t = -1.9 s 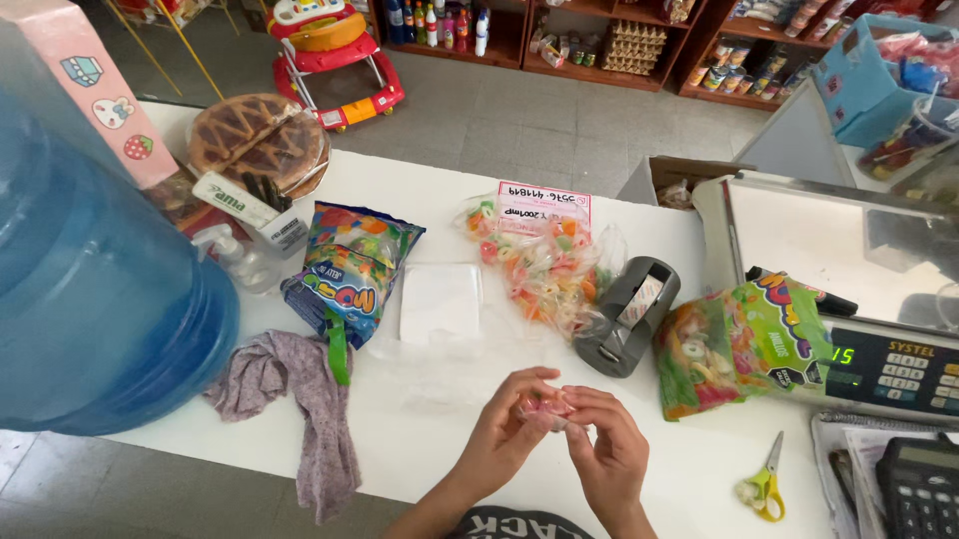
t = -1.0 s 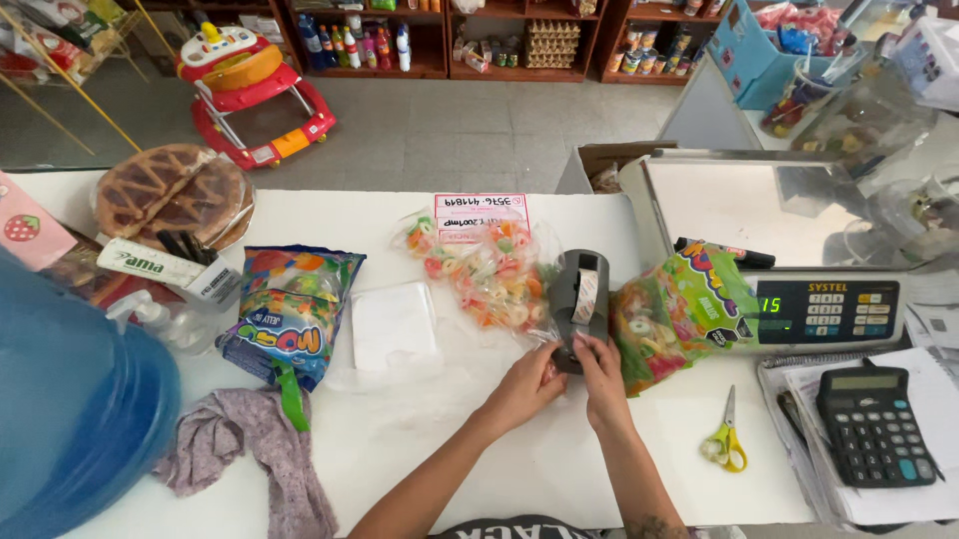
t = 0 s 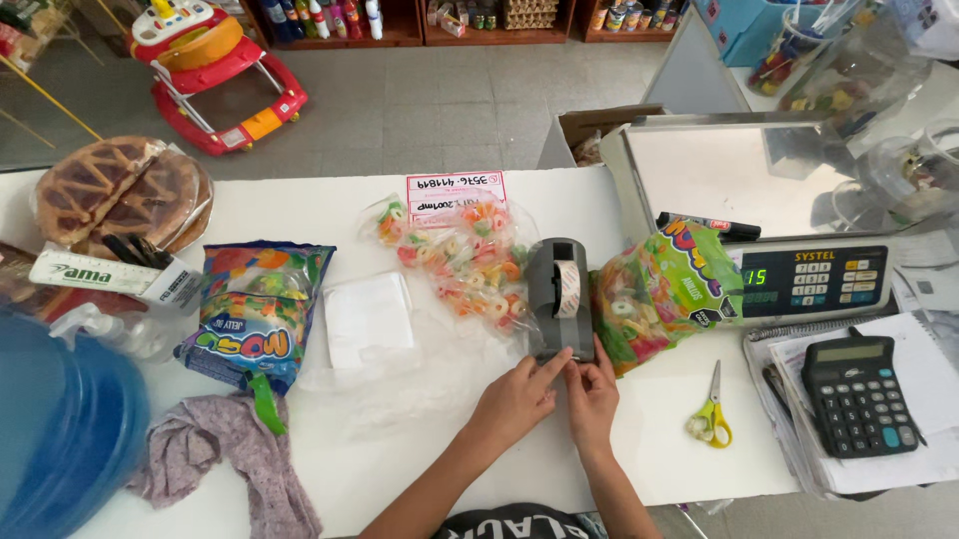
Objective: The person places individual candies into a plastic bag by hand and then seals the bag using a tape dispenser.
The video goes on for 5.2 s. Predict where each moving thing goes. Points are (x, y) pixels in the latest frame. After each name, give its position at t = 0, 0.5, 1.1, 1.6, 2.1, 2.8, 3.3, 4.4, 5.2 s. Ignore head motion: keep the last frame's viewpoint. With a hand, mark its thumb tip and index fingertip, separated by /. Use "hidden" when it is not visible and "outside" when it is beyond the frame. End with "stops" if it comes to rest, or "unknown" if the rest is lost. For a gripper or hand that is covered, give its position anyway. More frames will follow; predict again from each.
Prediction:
dark gray tape dispenser: (560, 299) (560, 304) (564, 330) stops
small clear bag of candies: hidden hidden (540, 424) (544, 439) (531, 440) (547, 447) (658, 416) hidden hidden
small clear bag of candies: (503, 307) (503, 307) (503, 307) (503, 307) (503, 307) (503, 307) (502, 314) (569, 425) (588, 432)
left hand: (549, 395)/(566, 351) (552, 388)/(566, 352) (549, 409)/(569, 383) (555, 414)/(538, 414) (544, 456)/(527, 432) (533, 450)/(543, 423) (509, 337)/(512, 331) (591, 445)/(573, 378) (592, 420)/(610, 386)
right hand: (571, 362)/(564, 378) (572, 377)/(572, 384) (583, 416)/(576, 412) (565, 452)/(563, 396) (534, 454)/(543, 393) (557, 456)/(553, 432) (658, 433)/(670, 404) (632, 432)/(617, 420) (621, 437)/(609, 423)

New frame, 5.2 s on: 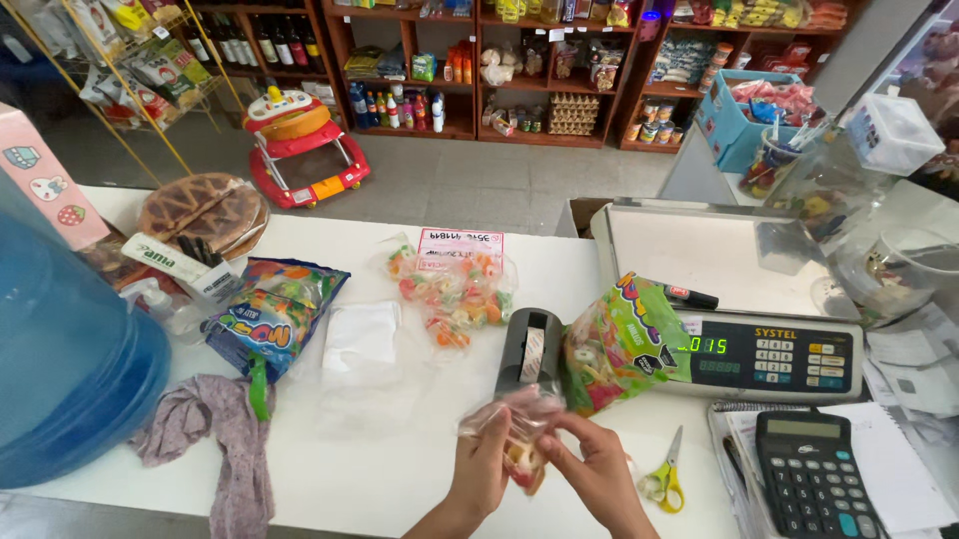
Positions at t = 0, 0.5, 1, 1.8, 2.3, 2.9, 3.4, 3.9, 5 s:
small clear bag of candies: (520, 442) (541, 391) (524, 412) (506, 412) (508, 397) (508, 400) (502, 421) (510, 434) (510, 426)
left hand: (508, 410)/(535, 391) (547, 429)/(540, 366) (530, 413)/(517, 390) (499, 420)/(513, 407) (495, 405)/(504, 419) (496, 417)/(503, 420) (495, 419)/(505, 405) (510, 429)/(511, 392) (512, 424)/(513, 386)
right hand: (539, 439)/(535, 430) (563, 401)/(554, 391) (540, 417)/(573, 382) (524, 418)/(519, 411) (508, 426)/(514, 399) (516, 427)/(531, 421) (515, 432)/(530, 431) (546, 404)/(537, 400) (546, 409)/(546, 422)

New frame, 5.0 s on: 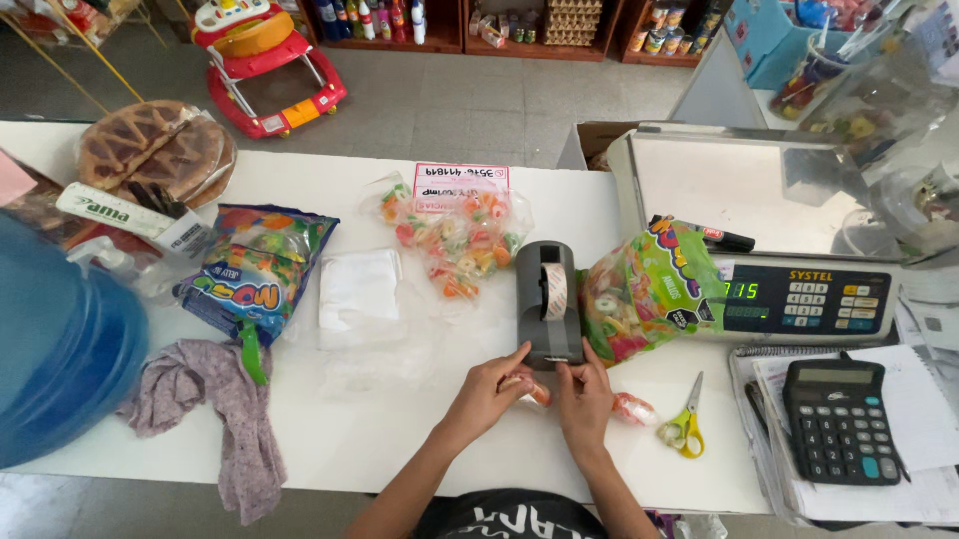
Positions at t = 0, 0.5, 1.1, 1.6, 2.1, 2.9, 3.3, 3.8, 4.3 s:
small clear bag of candies: (529, 388) (537, 410) (537, 420) (557, 417) (570, 400) (553, 408) (537, 415) stops
small clear bag of candies: (454, 280) (454, 280) (454, 280) (454, 280) (454, 280) (484, 389) (498, 367) (510, 380) (514, 379)
left hand: (530, 384)/(529, 343) (535, 394)/(537, 392) (551, 390)/(542, 401) (556, 425)/(559, 400) (482, 330)/(473, 307) (487, 347)/(482, 354) (515, 412)/(506, 334) (496, 360)/(519, 352) (467, 351)/(487, 351)
right hand: (564, 366)/(564, 379) (557, 437)/(534, 425) (537, 420)/(553, 430) (556, 407)/(544, 413) (573, 402)/(591, 378) (524, 396)/(526, 349) (534, 383)/(543, 384) (549, 393)/(538, 387) (565, 397)/(563, 395)

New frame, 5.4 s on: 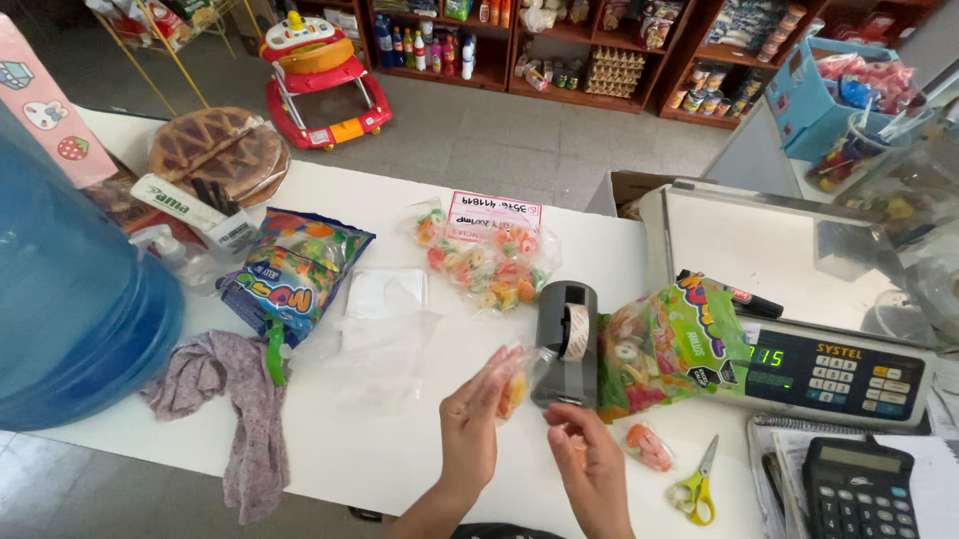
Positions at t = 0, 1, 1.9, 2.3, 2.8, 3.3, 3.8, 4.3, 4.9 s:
small clear bag of candies: (514, 386) (517, 394) (518, 399) (514, 434) (545, 414) (522, 423) (547, 423) (537, 424) (533, 439)
left hand: (499, 379)/(506, 351) (521, 395)/(541, 376) (490, 377)/(516, 360) (513, 388)/(544, 388) (541, 425)/(556, 410) (526, 401)/(539, 406) (550, 437)/(553, 407) (524, 404)/(525, 380) (536, 446)/(538, 429)
right hand: (555, 431)/(550, 411) (561, 426)/(566, 388) (536, 429)/(548, 382) (524, 447)/(536, 438) (570, 418)/(578, 413) (531, 439)/(528, 436) (554, 427)/(543, 424) (555, 437)/(550, 400) (554, 443)/(556, 439)

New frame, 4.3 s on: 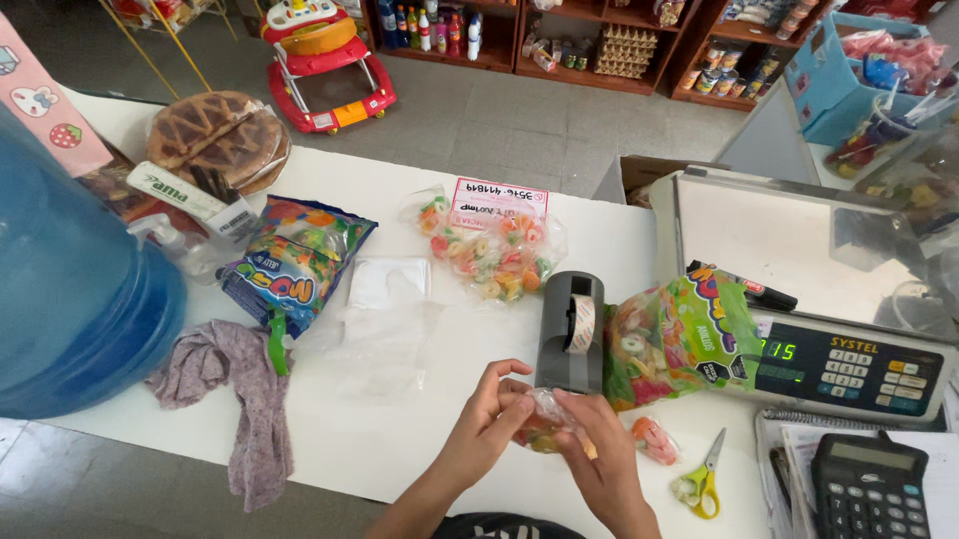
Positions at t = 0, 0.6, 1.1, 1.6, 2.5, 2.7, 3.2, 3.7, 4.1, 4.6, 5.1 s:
small clear bag of candies: (542, 419) (538, 435) (550, 444) (553, 402) (540, 419) (542, 418) (552, 410) (547, 418) (540, 418) (560, 427) (565, 424)
left hand: (529, 399)/(530, 375) (541, 443)/(544, 426) (534, 439)/(568, 427) (539, 422)/(551, 418) (523, 413)/(526, 398) (527, 413)/(531, 401) (546, 434)/(545, 426) (537, 406)/(532, 416) (533, 395)/(544, 373) (555, 406)/(564, 379) (551, 416)/(583, 384)
right hand: (561, 433)/(556, 395) (559, 439)/(562, 435) (570, 435)/(558, 436) (556, 446)/(587, 398) (547, 446)/(557, 421) (547, 433)/(557, 413) (571, 435)/(587, 417) (566, 429)/(592, 427) (606, 398)/(612, 374) (593, 384)/(580, 382) (584, 400)/(585, 422)

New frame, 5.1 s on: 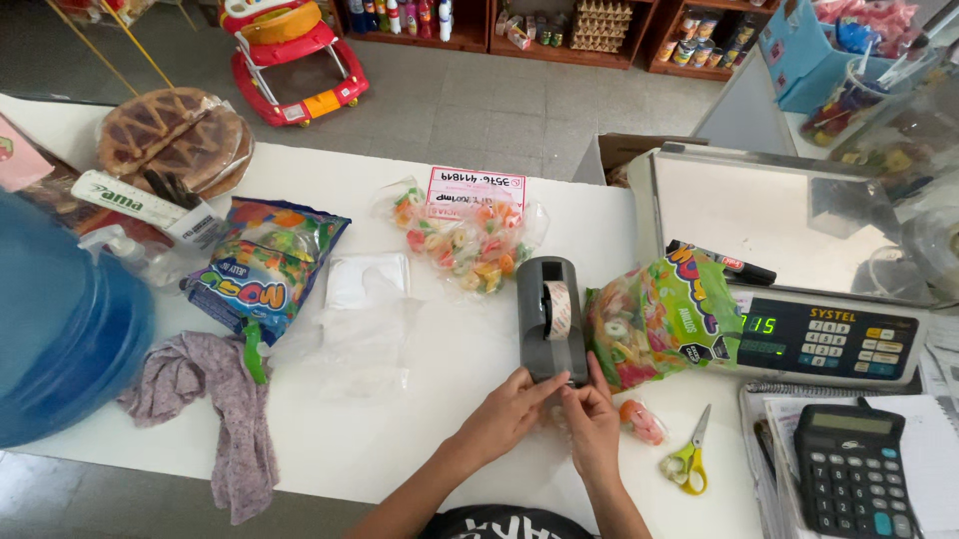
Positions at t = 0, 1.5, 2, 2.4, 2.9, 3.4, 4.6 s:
small clear bag of candies: (548, 415) (544, 454) (497, 463) (501, 442) (511, 431) (503, 442) (503, 442)
small clear bag of candies: (484, 274) (484, 274) (484, 274) (484, 274) (484, 274) (457, 321) (492, 369)
left hand: (535, 408)/(565, 374) (539, 414)/(535, 424) (526, 488)/(514, 444) (488, 476)/(499, 389) (458, 323)/(458, 291) (456, 295)/(455, 292) (443, 357)/(480, 352)
right hand: (567, 389)/(569, 411) (538, 461)/(554, 384) (521, 451)/(525, 413) (536, 429)/(523, 419) (538, 430)/(547, 415) (508, 407)/(523, 382) (544, 377)/(543, 371)

